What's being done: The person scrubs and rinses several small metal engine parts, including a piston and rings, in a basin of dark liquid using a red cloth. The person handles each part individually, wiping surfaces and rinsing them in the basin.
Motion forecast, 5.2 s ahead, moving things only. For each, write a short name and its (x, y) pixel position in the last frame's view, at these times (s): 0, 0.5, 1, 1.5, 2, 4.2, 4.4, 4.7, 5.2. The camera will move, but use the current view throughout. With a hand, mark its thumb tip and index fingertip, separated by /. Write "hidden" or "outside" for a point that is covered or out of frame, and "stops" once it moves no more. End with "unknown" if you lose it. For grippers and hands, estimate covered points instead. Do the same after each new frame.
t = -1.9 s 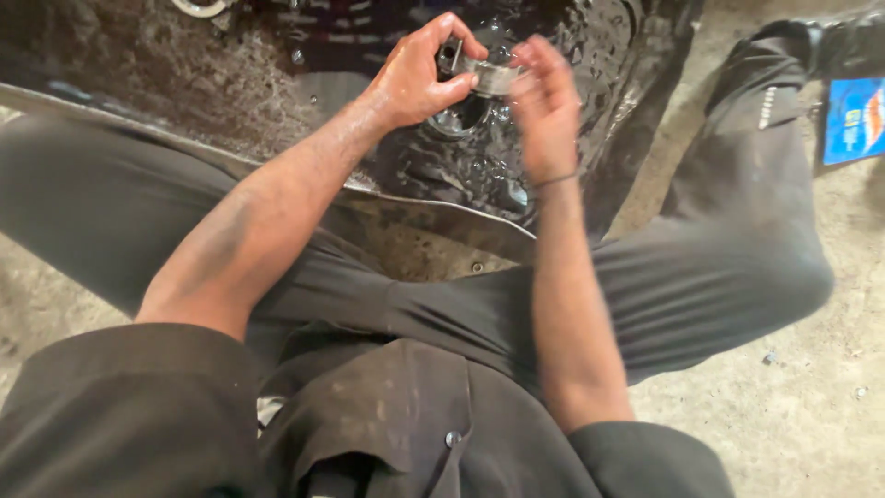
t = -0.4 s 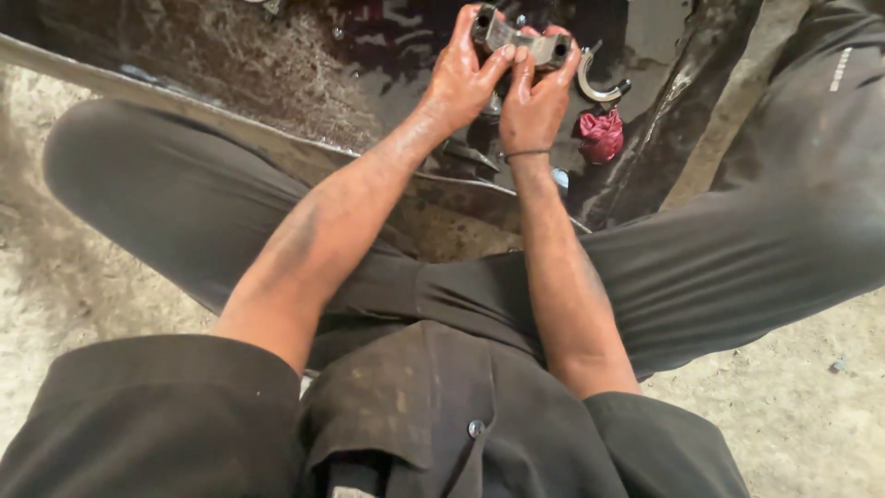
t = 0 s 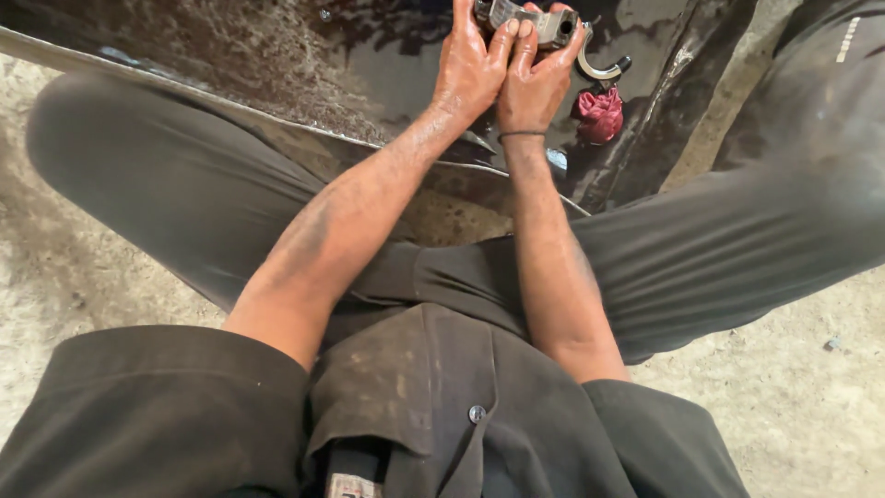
piston with connecting rod: (526, 24) (508, 26) (507, 27) (507, 52) (525, 16) hidden hidden (507, 35) (489, 17)
left hand: (510, 26)/outside (502, 16)/outside (533, 30)/outside (517, 38)/outside (510, 9)/outside unknown
right hand: (530, 23)/(563, 7) (510, 34)/(542, 22) (461, 75)/(490, 59) (527, 13)/outside (543, 15)/outside (517, 74)/(543, 72) (509, 58)/(536, 52) (529, 31)/(533, 23) (509, 4)/(523, 20)

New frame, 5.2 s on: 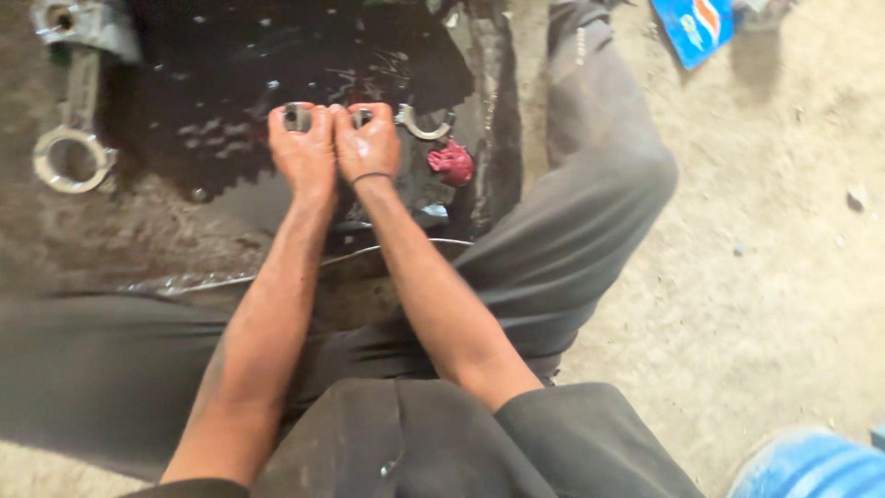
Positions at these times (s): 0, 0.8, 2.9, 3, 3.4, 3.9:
piston with connecting rod: (329, 122) (328, 128) (375, 139) (368, 133) (362, 128) (349, 118)
red cloth: (451, 163) (445, 157) hidden hidden (336, 84) (426, 116)
left hand: (323, 110)/(309, 111) (287, 109)/(280, 111) (354, 131)/(352, 139) (348, 120)/(348, 128) (320, 76)/(346, 75) (320, 95)/(319, 95)
right hand: (337, 108)/(358, 112) (422, 174)/(433, 152) unknown

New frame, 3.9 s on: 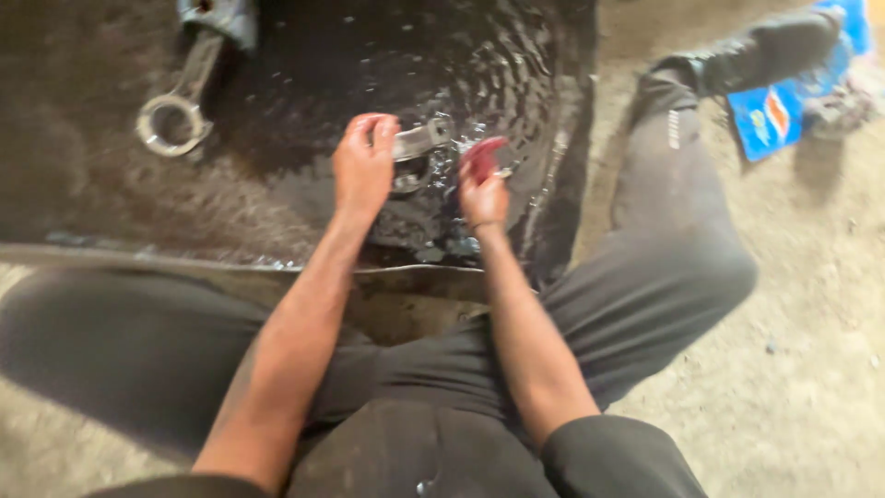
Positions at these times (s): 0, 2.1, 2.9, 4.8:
piston with connecting rod: (413, 149) (443, 178) (433, 146) hidden
red cloth: (483, 158) hidden (434, 216) hidden
left hand: (393, 125)/(389, 124) (429, 164)/(414, 163) (441, 114)/(432, 92) (430, 141)/(413, 139)
right hand: (463, 160)/(475, 152) (437, 162)/(463, 146) (456, 165)/(461, 162) unknown

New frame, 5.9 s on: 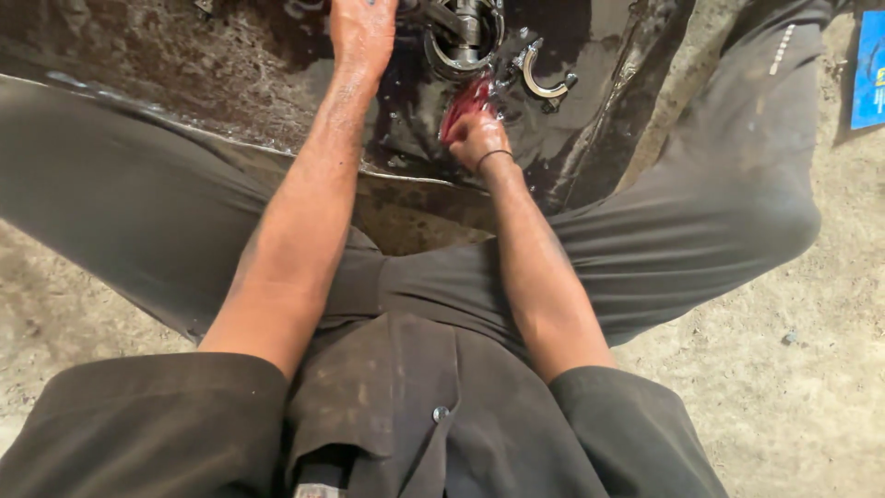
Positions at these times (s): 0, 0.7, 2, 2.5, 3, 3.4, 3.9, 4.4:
piston with connecting rod: (451, 25) (476, 60) stops
curved metal rod cap: (539, 83) (529, 99) (508, 115) (492, 127) (497, 119) (489, 132) (485, 121) (523, 107)
red cloth: (469, 107) (507, 148) stops
left hand: outside (401, 51)/(364, 6) (500, 117)/(489, 95) (485, 123)/(458, 105) (487, 107)/(462, 85) (475, 122)/(467, 99) (479, 105)/(472, 84) (515, 110)/(507, 99)
right hand: (457, 136)/(457, 125) (540, 95)/(570, 95) (507, 119)/(529, 99) (495, 125)/(520, 116) (507, 112)/(518, 106) (498, 129)/(512, 112) (500, 116)/(501, 105) (514, 107)/(518, 109)

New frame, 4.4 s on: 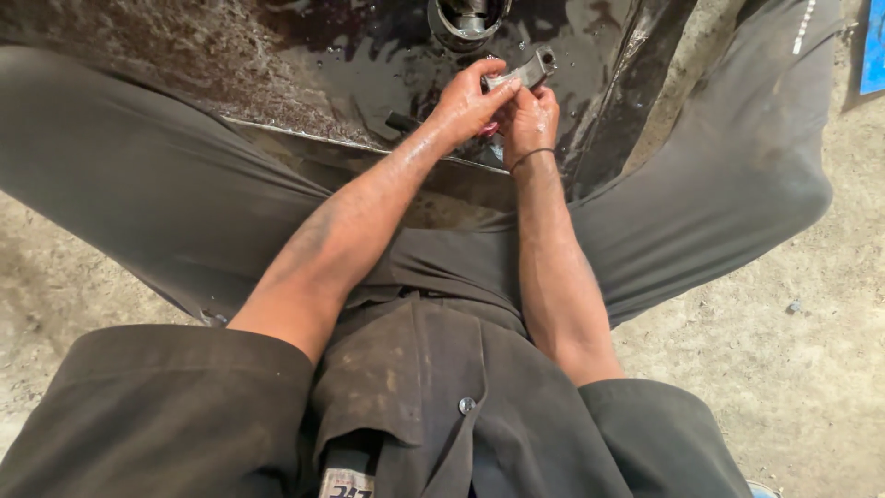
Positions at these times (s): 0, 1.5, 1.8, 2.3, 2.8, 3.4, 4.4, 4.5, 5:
curved metal rod cap: (520, 75) (510, 75) (509, 64) (495, 81) (476, 97) (497, 60) hidden hidden (474, 61)
red cloth: (491, 127) (491, 127) (491, 127) (491, 127) (491, 127) (521, 86) (511, 58) (532, 66) (517, 64)
left hand: (512, 78)/(503, 67) (497, 77)/(479, 39) (495, 60)/(477, 55) (489, 61)/(488, 69) (471, 75)/(469, 63) (458, 31)/(478, 33) (441, 22)/(456, 62) (440, 29)/(447, 72) (450, 55)/(459, 57)
right hand: (510, 75)/(514, 78) (505, 77)/(526, 59) (513, 57)/(527, 63) (521, 52)/(530, 48) (597, 67)/(595, 76) (506, 96)/(514, 75) (471, 105)/(458, 73) (485, 98)/(473, 64) (501, 106)/(497, 80)

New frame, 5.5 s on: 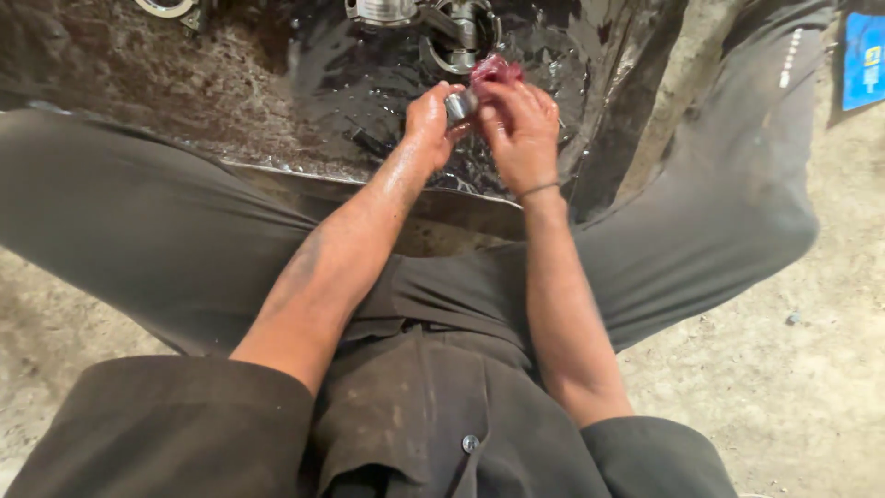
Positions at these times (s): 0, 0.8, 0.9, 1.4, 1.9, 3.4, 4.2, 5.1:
curved metal rod cap: (462, 105) (452, 94) (463, 91) (470, 139) (441, 109) (451, 93) (495, 114) (451, 109)
red cloth: (495, 73) (483, 90) (444, 119) (391, 118) (461, 112) (483, 118) (516, 65) (472, 83)
left hand: (446, 83)/(464, 86) (458, 106)/(463, 110) (451, 93)/(461, 101) (444, 74)/(488, 92) (429, 93)/(447, 106) (436, 78)/(461, 90) (502, 133)/(493, 88) (446, 93)/(460, 95)
right hand: (493, 115)/(497, 89) (489, 113)/(498, 89) (479, 117)/(476, 96) (470, 100)/(469, 76) (482, 103)/(484, 90) (517, 96)/(511, 101) (533, 51)/(532, 50) (492, 75)/(494, 87)

